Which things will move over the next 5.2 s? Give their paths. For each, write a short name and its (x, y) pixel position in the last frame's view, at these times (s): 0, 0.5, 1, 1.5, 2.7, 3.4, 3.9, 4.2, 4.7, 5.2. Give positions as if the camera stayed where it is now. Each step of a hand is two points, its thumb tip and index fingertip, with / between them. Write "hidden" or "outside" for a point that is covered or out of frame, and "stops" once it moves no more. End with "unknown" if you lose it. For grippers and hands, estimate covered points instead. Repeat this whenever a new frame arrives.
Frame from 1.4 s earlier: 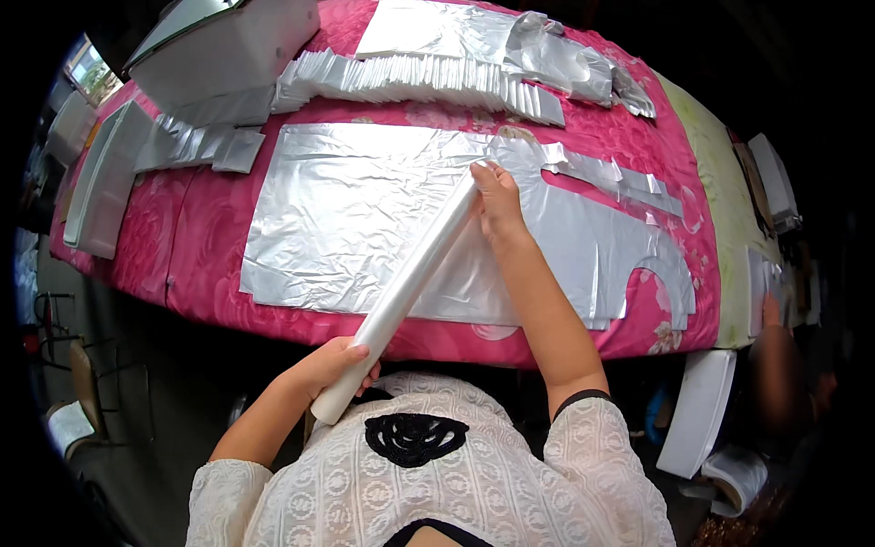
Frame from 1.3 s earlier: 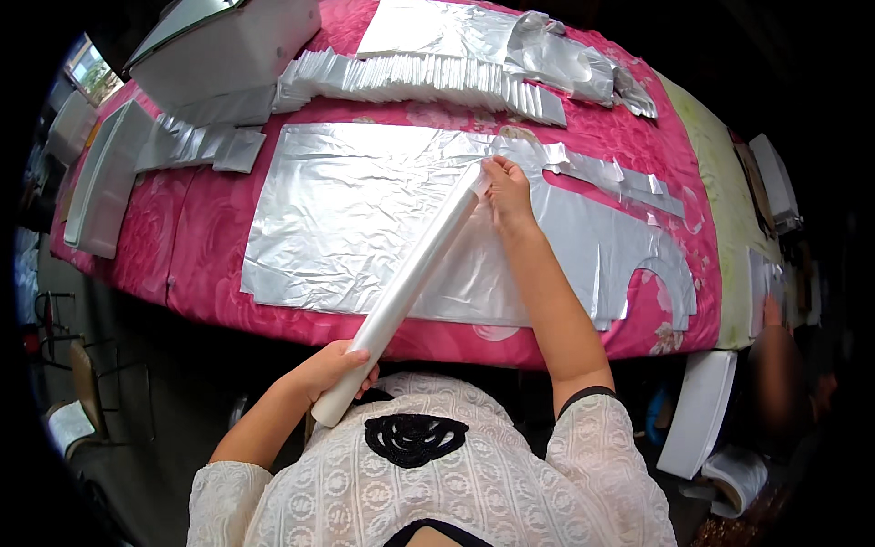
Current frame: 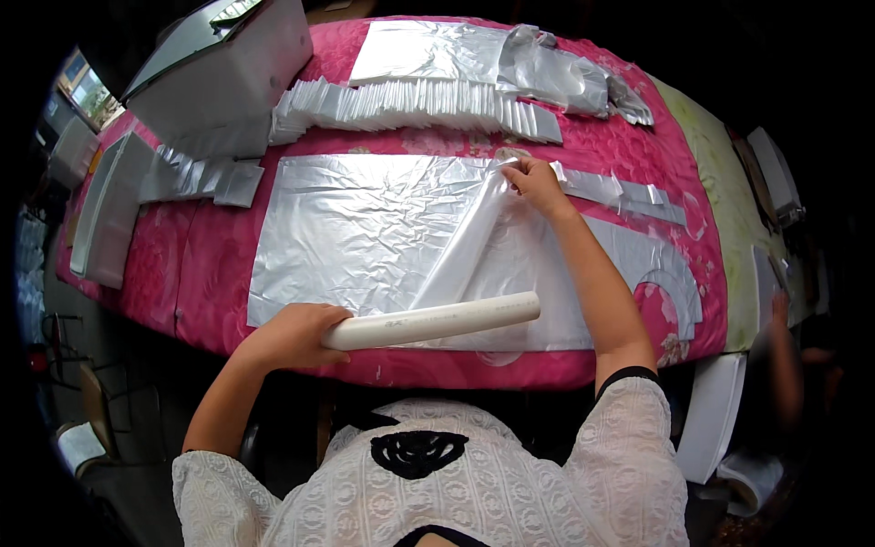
white plastic pipe: (431, 323) (446, 276) (456, 282) (553, 233) (473, 183) stops
silvery plastic apron: (465, 250) (455, 240) (457, 250) (451, 264) (449, 287) (449, 288) (451, 254) (452, 251) (455, 253) (450, 264)
left hand: (343, 362)/(350, 324) (457, 377)/(464, 314) (462, 385)/(465, 320) (463, 384)/(466, 318) (428, 391)/(436, 380) (422, 328)/(443, 298) (433, 280)/(425, 242) (464, 314)/(450, 261) (447, 295)/(449, 252) (438, 307)/(452, 284)
right hand: (502, 171)/(504, 176) (472, 176)/(478, 168) (471, 305)/(454, 271) (564, 250)/(561, 219) (472, 325)/(447, 306) (469, 309)/(450, 299) (465, 264)/(469, 279) (464, 265)/(471, 278) (473, 265)/(459, 243) (473, 280)/(459, 273)

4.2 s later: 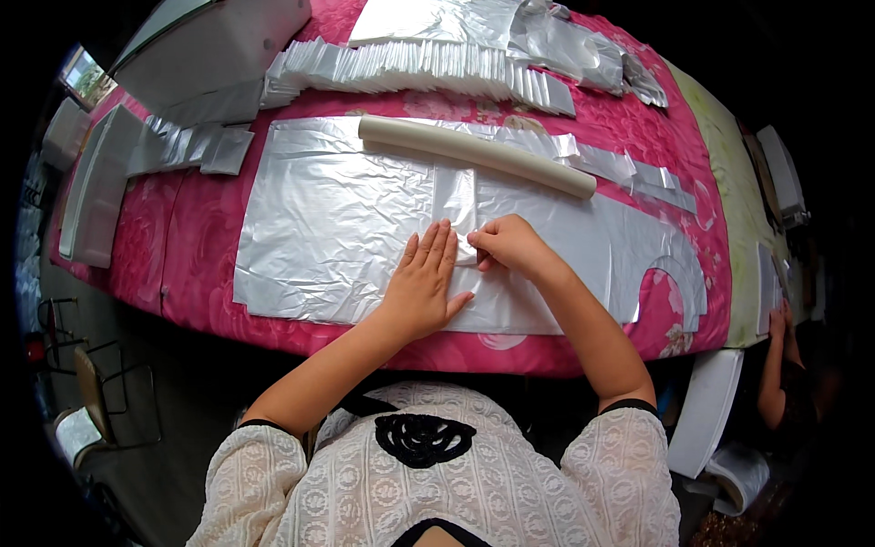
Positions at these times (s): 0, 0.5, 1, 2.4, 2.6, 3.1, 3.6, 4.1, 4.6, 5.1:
silvery plastic apron: (455, 223) (459, 226) (454, 238) (455, 247) (456, 247) (460, 261) (419, 317) (379, 369) (563, 89) (563, 96)
left hand: (466, 291)/(453, 234) (448, 270)/(453, 224) (439, 283)/(455, 258) (476, 282)/(442, 215) (483, 290)/(442, 215) (484, 288)/(440, 210) (383, 361)/(401, 369) (367, 374)/(367, 372) (359, 323)/(355, 295) (361, 325)/(359, 298)
right hand: (467, 238)/(474, 253) (478, 239)/(463, 214) (477, 255)/(463, 247) (461, 245)/(471, 260) (459, 246)/(472, 255) (479, 261)/(493, 258) (400, 253)/(413, 208) (377, 359)/(366, 331) (570, 97)/(571, 97) (563, 110)/(578, 109)

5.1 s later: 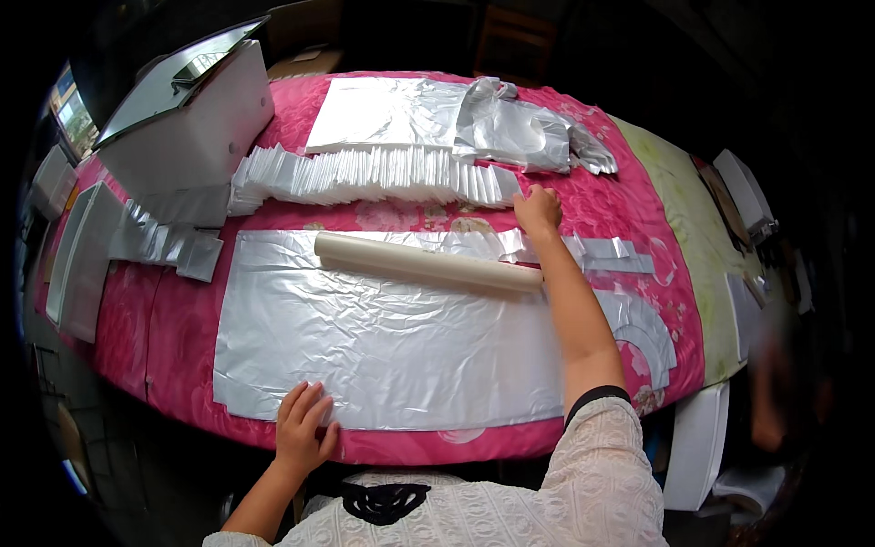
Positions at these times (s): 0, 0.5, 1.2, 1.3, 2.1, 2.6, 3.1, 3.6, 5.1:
white plastic pipe: (431, 264) (455, 309) (478, 353) (480, 353) (488, 353) (482, 352) (491, 357) (488, 358) (481, 353)
silvery plastic apron: (437, 331) (437, 331) (480, 326) (480, 325) (440, 339) (383, 330) (381, 336) (385, 333) (362, 328)
left hand: (332, 425)/(327, 401) (356, 422)/(353, 395) (483, 402)/(478, 346) (485, 401)/(481, 347) (436, 369)/(439, 362) (274, 337)/(276, 332) (437, 361)/(447, 327) (465, 383)/(462, 334) (343, 374)/(333, 331)
right hand: (510, 197)/(525, 193) (505, 380)/(511, 337) (606, 321)/(611, 303) (629, 317)/(634, 304) (452, 443)/(452, 422) (480, 454)/(504, 452) (486, 459)/(500, 456) (482, 361)/(496, 365) (519, 245)/(538, 193)

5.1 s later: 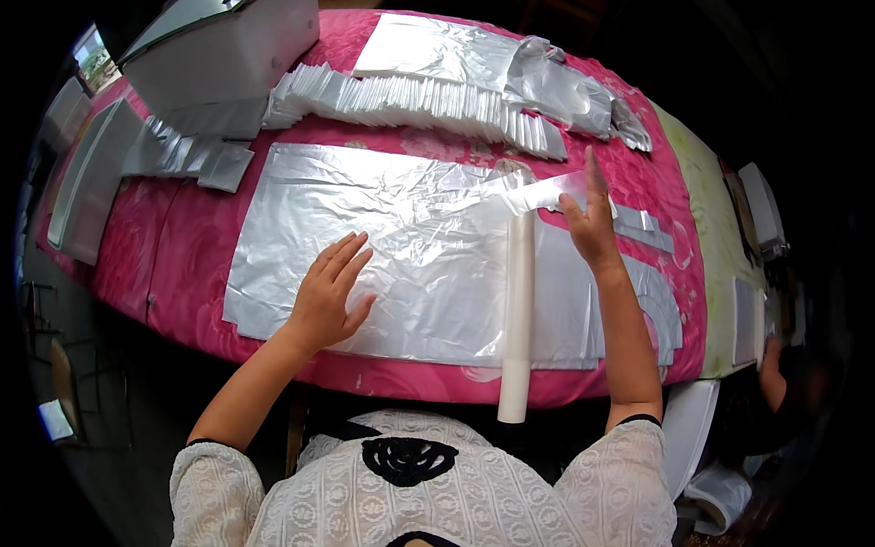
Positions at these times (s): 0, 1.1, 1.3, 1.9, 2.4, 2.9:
white plastic pipe: (518, 293) (395, 281) (343, 274) (279, 270) (407, 272) (427, 283)
silvery plastic apron: (396, 253) (373, 257) (343, 249) (284, 239) (422, 236) (440, 245)
left hand: (371, 297)/(371, 249) (301, 320)/(289, 277) (283, 355)/(267, 313) (291, 383)/(273, 348) (372, 400)/(391, 376) (391, 414)/(409, 386)
right hand: (567, 195)/(591, 151) (351, 403)/(312, 363) (348, 312)/(329, 266) (272, 262)/(305, 205) (397, 222)/(406, 195) (423, 245)/(414, 226)

